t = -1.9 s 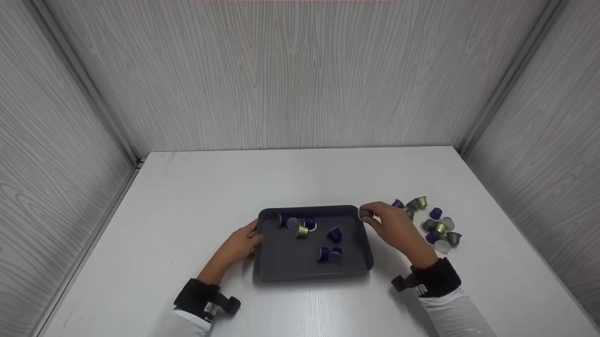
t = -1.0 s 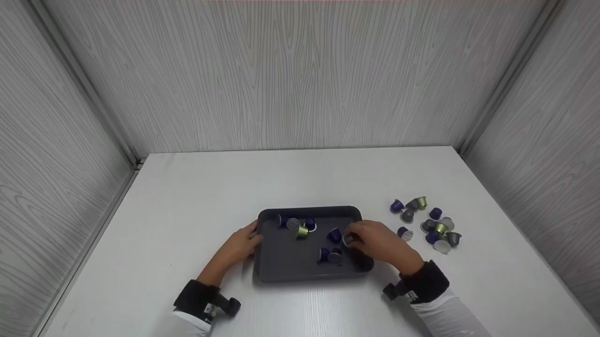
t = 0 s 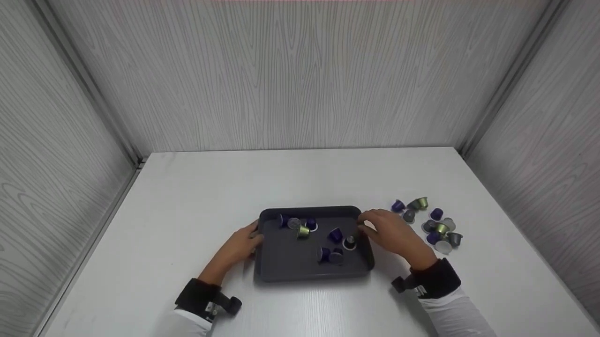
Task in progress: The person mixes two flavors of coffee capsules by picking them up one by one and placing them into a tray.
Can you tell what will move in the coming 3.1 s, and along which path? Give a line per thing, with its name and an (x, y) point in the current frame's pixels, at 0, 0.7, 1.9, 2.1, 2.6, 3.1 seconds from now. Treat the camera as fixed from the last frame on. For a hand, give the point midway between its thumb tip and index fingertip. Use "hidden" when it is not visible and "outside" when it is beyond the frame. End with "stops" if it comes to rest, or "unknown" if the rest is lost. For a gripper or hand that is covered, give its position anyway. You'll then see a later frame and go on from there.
blue coffee capsule: hidden hidden (403, 231) (402, 231) (397, 224) (378, 212)
right hand: (355, 221) (371, 203) (392, 225) (395, 227) (390, 223) (372, 211)

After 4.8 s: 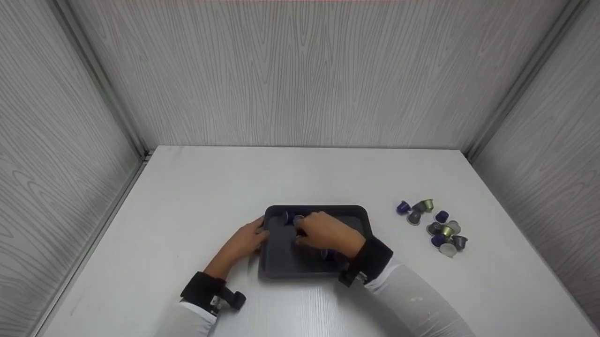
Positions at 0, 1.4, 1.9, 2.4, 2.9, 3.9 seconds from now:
right hand: (296, 234) (322, 220) (337, 213) (350, 214) (362, 208) (381, 203)

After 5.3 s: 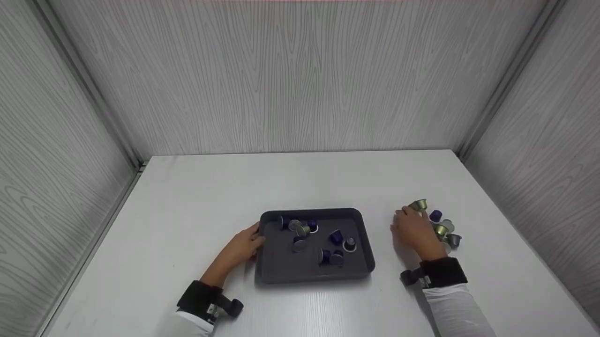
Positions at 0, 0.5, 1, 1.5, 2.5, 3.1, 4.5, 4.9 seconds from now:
blue coffee capsule: hidden (396, 220) (392, 215) (377, 211) (332, 208) (299, 240) (304, 268) (302, 269)
right hand: (392, 215) (392, 214) (385, 210) (370, 209) (326, 207) (291, 234) (299, 250) (309, 239)

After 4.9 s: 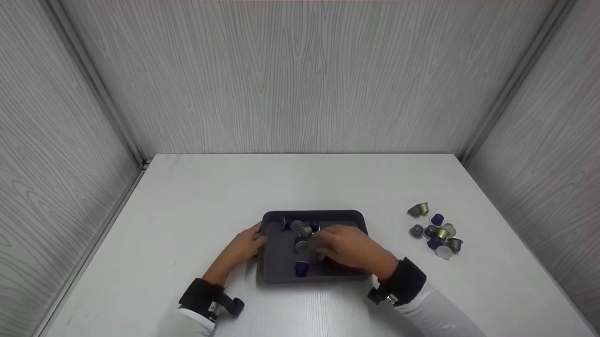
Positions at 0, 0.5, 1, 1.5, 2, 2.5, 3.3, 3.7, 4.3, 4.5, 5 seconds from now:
right hand: (312, 240) (329, 226) (345, 216) (361, 210) (373, 206) (380, 206) (388, 211) (392, 216) (402, 221) stops

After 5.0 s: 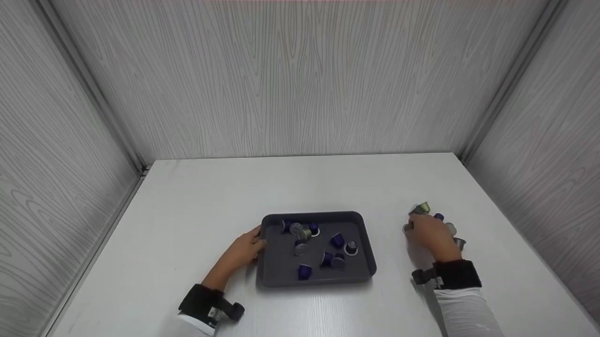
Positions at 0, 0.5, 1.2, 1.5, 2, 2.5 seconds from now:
dark gray coffee capsule: (408, 227) (406, 224) (396, 219) (392, 217) (382, 215) (372, 212)
right hand: (404, 222) (402, 218) (390, 213) (386, 211) (374, 211) (363, 207)

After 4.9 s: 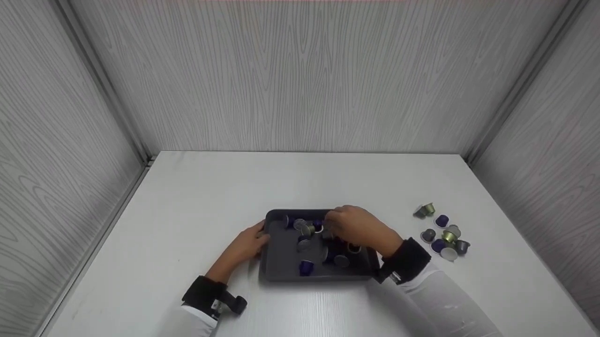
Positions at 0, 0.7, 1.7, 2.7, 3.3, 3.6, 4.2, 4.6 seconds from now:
right hand: (323, 221) (338, 214) (375, 209) (400, 220) (412, 228) (416, 229) stops

